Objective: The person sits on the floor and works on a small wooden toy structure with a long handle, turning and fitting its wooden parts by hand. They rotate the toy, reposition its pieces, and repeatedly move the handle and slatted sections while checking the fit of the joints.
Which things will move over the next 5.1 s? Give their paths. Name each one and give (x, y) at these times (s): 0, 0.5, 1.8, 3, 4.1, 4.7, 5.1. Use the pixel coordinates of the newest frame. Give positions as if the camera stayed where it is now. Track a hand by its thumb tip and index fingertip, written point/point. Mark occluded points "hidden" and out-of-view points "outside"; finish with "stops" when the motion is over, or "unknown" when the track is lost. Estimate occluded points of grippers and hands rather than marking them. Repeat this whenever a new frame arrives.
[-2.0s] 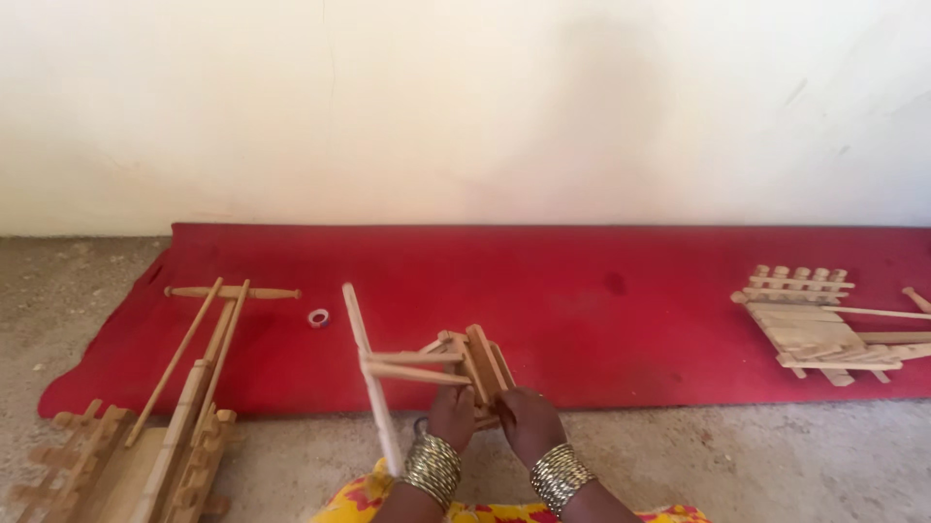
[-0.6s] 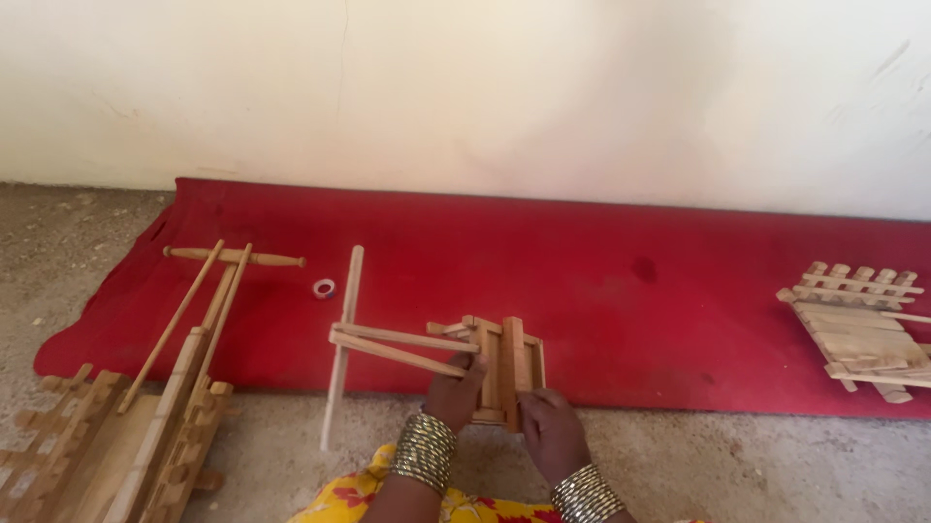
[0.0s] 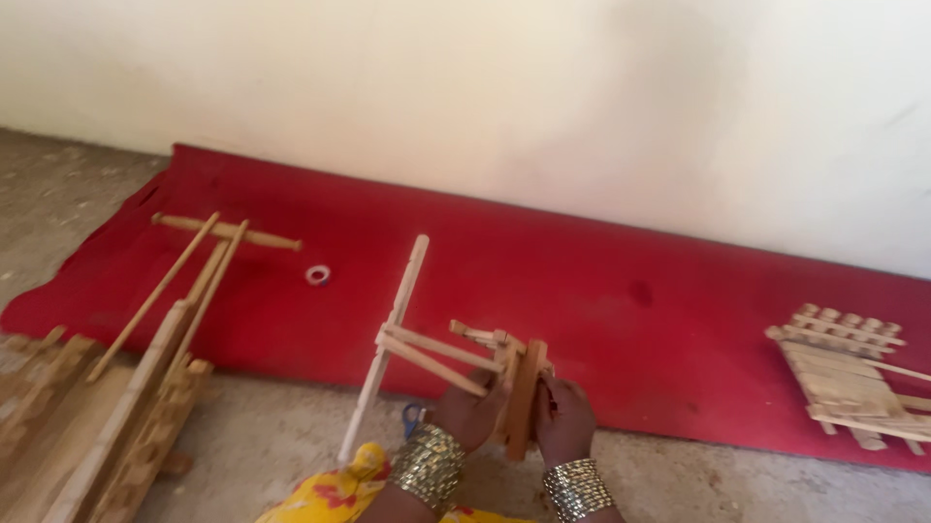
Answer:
small wooden toy cart with T-shaped handle: (509, 386) (500, 379) (501, 366) (507, 373) (513, 402) (487, 381) (509, 388)
left hand: (507, 381)/(501, 378) (497, 371)/(490, 360) (503, 366)/(499, 362) (508, 376)/(502, 356) (509, 409)/(496, 408) (479, 380)/(481, 374) (503, 395)/(499, 387)
right hand: (541, 384)/(542, 369) (548, 395)/(536, 389) (523, 402)/(537, 365) (521, 415)/(542, 367) (558, 373)/(552, 364) (483, 435)/(512, 393) (519, 386)/(545, 351)

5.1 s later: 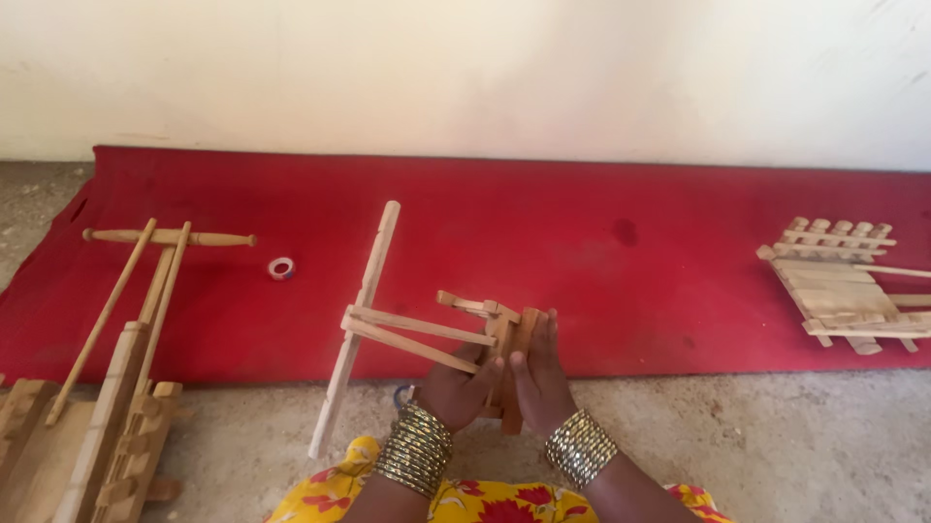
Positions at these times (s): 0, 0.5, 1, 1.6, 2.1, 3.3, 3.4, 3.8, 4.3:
small wooden toy cart with T-shaped handle: (502, 352) (481, 345) (489, 346) (491, 341) (488, 340) (476, 341) (472, 340) (493, 342) (494, 345)
left hand: (497, 361)/(492, 352) (476, 347)/(473, 345) (484, 343)/(479, 336) (490, 347)/(486, 333) (485, 345)/(478, 340) (472, 334)/(471, 343) (468, 332)/(467, 338) (491, 344)/(485, 327) (492, 350)/(486, 329)
right hand: (512, 349)/(535, 308) (485, 397)/(512, 348) (509, 378)/(521, 342) (491, 389)/(505, 331) (502, 376)/(502, 339) (491, 412)/(489, 369) (489, 414)/(484, 372) (500, 379)/(499, 338) (496, 364)/(511, 316)

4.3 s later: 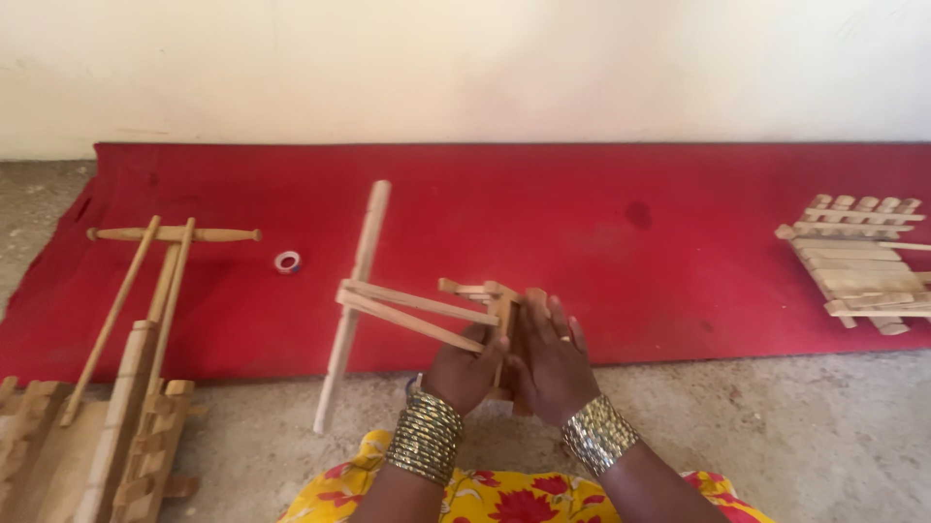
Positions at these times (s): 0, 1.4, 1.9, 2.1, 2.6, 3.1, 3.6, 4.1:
small wooden toy cart with T-shaped handle: (505, 334) (482, 336) (462, 331) (469, 333) (479, 331) (507, 334) (511, 336) (497, 331)
left hand: (503, 339)/(496, 318) (470, 333)/(470, 331) (442, 322)/(448, 316) (453, 323)/(456, 320) (466, 324)/(466, 323) (500, 331)/(491, 315) (507, 333)/(497, 314) (487, 323)/(486, 323)
right hand: (507, 353)/(521, 304) (547, 344)/(542, 342) (548, 343)/(551, 339) (546, 332)/(547, 324) (540, 369)/(531, 360) (548, 337)/(545, 325) (556, 323)/(550, 312) (547, 361)/(546, 356)

